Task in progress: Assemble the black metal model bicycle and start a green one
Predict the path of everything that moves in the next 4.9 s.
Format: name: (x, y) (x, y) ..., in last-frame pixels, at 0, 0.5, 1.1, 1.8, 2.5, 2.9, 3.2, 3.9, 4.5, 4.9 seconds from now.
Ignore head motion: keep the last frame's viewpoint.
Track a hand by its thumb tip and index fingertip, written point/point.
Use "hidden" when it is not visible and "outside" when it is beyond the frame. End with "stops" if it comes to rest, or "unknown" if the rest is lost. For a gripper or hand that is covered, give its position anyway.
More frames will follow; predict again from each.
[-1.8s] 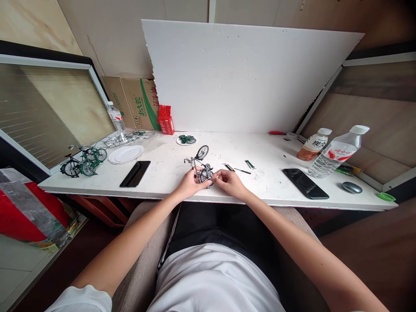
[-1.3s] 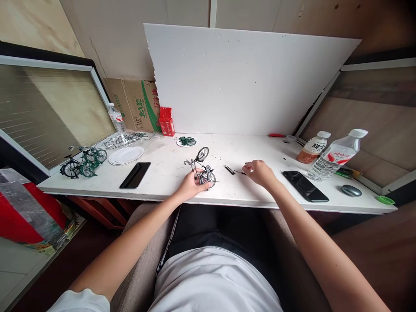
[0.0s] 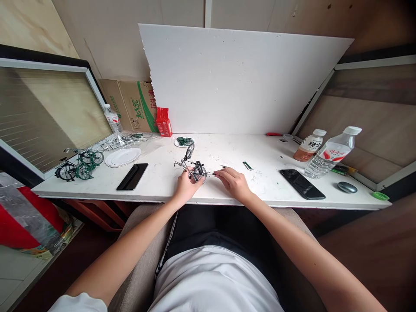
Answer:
right hand: (218, 176)/(213, 173) (218, 176)/(213, 174) (222, 177)/(211, 176) (220, 177)/(211, 177) (213, 180)/(219, 183) (216, 180)/(217, 180) stops

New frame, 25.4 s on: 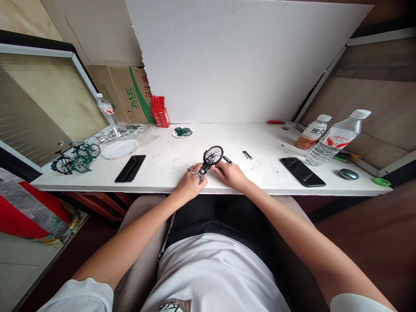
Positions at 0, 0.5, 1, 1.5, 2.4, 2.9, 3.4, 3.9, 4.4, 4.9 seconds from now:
black metal model bicycle: (206, 165) (203, 160) (197, 159) (200, 162) (195, 159) stops
small thin screwdriver: (218, 168) (218, 166) (219, 166) (221, 167) (224, 159) (215, 160) stops
left hand: (203, 175)/(206, 167) (202, 172)/(204, 164) (207, 173)/(205, 169) (209, 175)/(209, 172) (208, 170)/(204, 168) stops
right hand: (213, 169)/(216, 170) (214, 167)/(216, 170) (212, 170)/(219, 167) (213, 171)/(219, 167) (222, 159)/(222, 163) (217, 165)/(212, 161) stops

